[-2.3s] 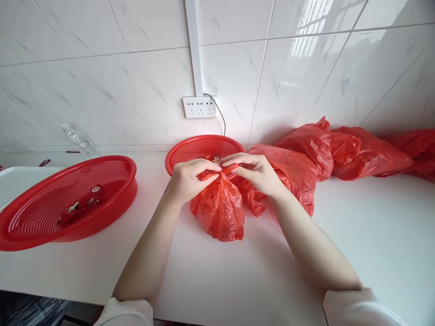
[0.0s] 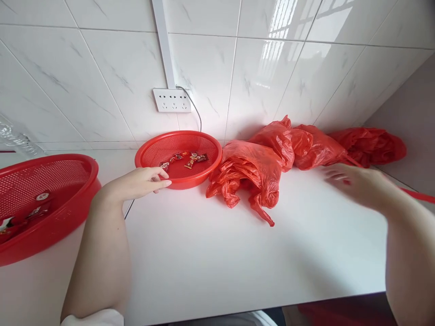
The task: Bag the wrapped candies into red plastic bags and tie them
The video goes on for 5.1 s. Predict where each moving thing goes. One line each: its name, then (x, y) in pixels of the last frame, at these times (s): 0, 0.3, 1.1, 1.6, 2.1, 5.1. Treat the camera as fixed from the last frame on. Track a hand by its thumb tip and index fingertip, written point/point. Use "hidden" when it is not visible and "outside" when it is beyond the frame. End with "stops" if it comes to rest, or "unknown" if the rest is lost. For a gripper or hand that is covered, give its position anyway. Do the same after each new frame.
red plastic bag: hidden (227, 193) (227, 193) (229, 203) (200, 195) (200, 223)
left hand: (173, 182)/(169, 182) (175, 183)/(172, 184) (183, 187)/(180, 185) (224, 206)/(222, 203) (185, 178)/(189, 189) (182, 224)/(182, 212)
right hand: (317, 185)/(310, 177) (261, 198)/(257, 203) (262, 160)/(261, 166) (241, 180)/(236, 185) (233, 197)/(227, 200) (225, 227)/(203, 211)

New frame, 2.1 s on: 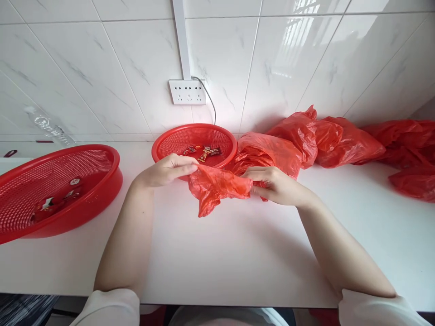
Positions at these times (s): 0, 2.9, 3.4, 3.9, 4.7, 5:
red plastic bag: (216, 186) (213, 214) (213, 217) (210, 209) (208, 216) (207, 215)
left hand: (200, 168)/(203, 180) (196, 213)/(195, 202) (203, 219)/(212, 204) (198, 222)/(210, 203) (194, 182)/(193, 189) (182, 170)/(184, 174)
right hand: (249, 190)/(242, 193) (237, 220)/(216, 202) (220, 216)/(218, 202) unknown

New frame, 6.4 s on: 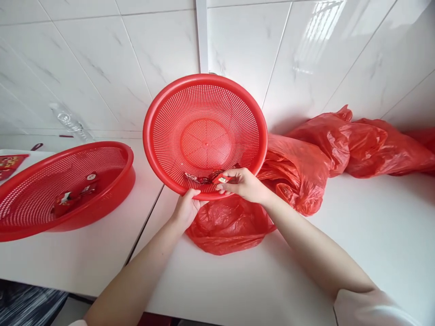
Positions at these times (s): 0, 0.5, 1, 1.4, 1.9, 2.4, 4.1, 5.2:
red plastic colander basket with sticker: (205, 138) (209, 132) (211, 132) (212, 132) (213, 130) (215, 132) (225, 133) (215, 129)
small red wrapped candy: (220, 180) (232, 196) (224, 203) (218, 209) (218, 209) (218, 209) hidden hidden
dark brown wrapped candy: hidden hidden hidden (220, 183) (224, 185) (231, 235) stops
dark red and white wrapped candy: hidden hidden (216, 171) (216, 171) (216, 171) (216, 171) (215, 184) (245, 234)
right hand: (218, 188)/(215, 184) (228, 207)/(229, 203) (214, 194)/(207, 178) (221, 176)/(213, 176) (224, 176)/(217, 171) (219, 181)/(214, 183) (217, 192)/(213, 175) (221, 182)/(220, 182)

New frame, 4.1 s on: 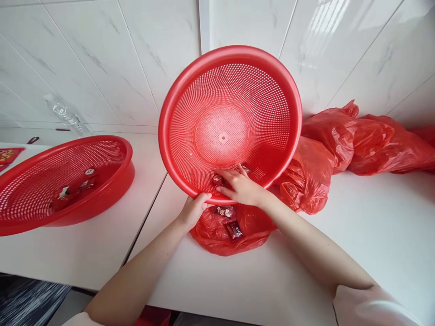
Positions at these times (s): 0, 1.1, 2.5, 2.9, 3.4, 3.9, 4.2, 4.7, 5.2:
red plastic colander basket with sticker: (228, 128) (219, 123) (210, 127) (210, 123) (217, 123) (213, 124) (219, 126) (212, 123) (210, 121)
dark red and white wrapped candy: (218, 180) (250, 231) stops
orange wrapped candy: hidden hidden (218, 186) (227, 205) (225, 218) stops
gold and red wrapped candy: hidden hidden (227, 165) (227, 165) (229, 179) (229, 183) (226, 235) stops
maroon and white wrapped candy: (244, 168) (244, 168) (244, 168) (244, 168) (244, 168) (244, 168) (238, 156) (236, 180) (233, 186)
left hand: (212, 193)/(216, 182) (209, 189)/(213, 175) (205, 186)/(208, 183) (204, 186)/(210, 181) (207, 187)/(210, 179) (205, 187)/(206, 187) (208, 189)/(208, 188) (205, 186)/(208, 182) (203, 185)/(207, 179)
right hand: (219, 188)/(215, 171) (224, 178)/(223, 178) (219, 189)/(216, 187) (227, 196)/(226, 201) (225, 189)/(219, 176) (230, 179)/(223, 182) (231, 173)/(227, 170) (229, 188)/(221, 183) (234, 185)/(222, 185)

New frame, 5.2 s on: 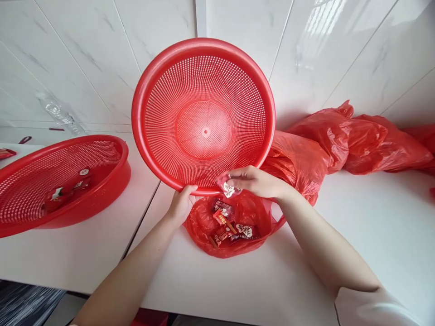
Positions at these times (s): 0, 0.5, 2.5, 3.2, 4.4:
red plastic bag: (230, 228) (230, 228) (230, 228) (228, 229) (238, 204)
red plastic colander basket with sticker: (204, 120) (189, 106) outside (20, 201) (20, 201)
red plastic colander basket: (63, 184) (63, 184) (187, 151) (184, 152) (188, 145)
maroon and white wrapped candy: (228, 186) (222, 208) hidden hidden hidden
left hand: (199, 185)/(202, 179) (186, 182)/(192, 178) (149, 183)/(155, 181) (190, 188)/(196, 183) (175, 181)/(170, 173)
right hand: (228, 184)/(218, 184) (233, 175)/(233, 161) (101, 255)/(114, 220) (184, 248)/(170, 241) (357, 127)/(352, 129)

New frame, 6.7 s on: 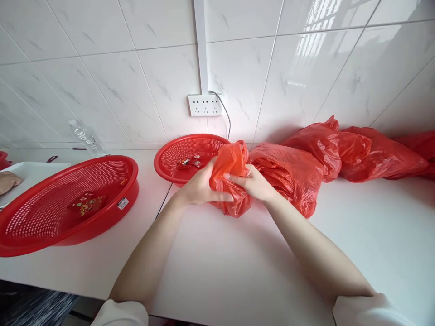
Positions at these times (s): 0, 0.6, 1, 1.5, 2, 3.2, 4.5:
red plastic bag: (231, 184) (225, 183) (226, 187) (231, 206) (224, 207) (224, 200) (221, 198)
left hand: (233, 192)/(234, 167) (232, 172)/(233, 168) (233, 179)/(240, 182) (246, 201)/(250, 185) (227, 166)/(245, 188) (227, 196)/(232, 182) (231, 184)/(237, 183)
right hand: (225, 179)/(228, 181) (233, 172)/(230, 163) (240, 156)/(244, 168) (231, 181)/(227, 185) (245, 166)/(236, 166) (232, 187)/(222, 169) (237, 165)/(235, 167)

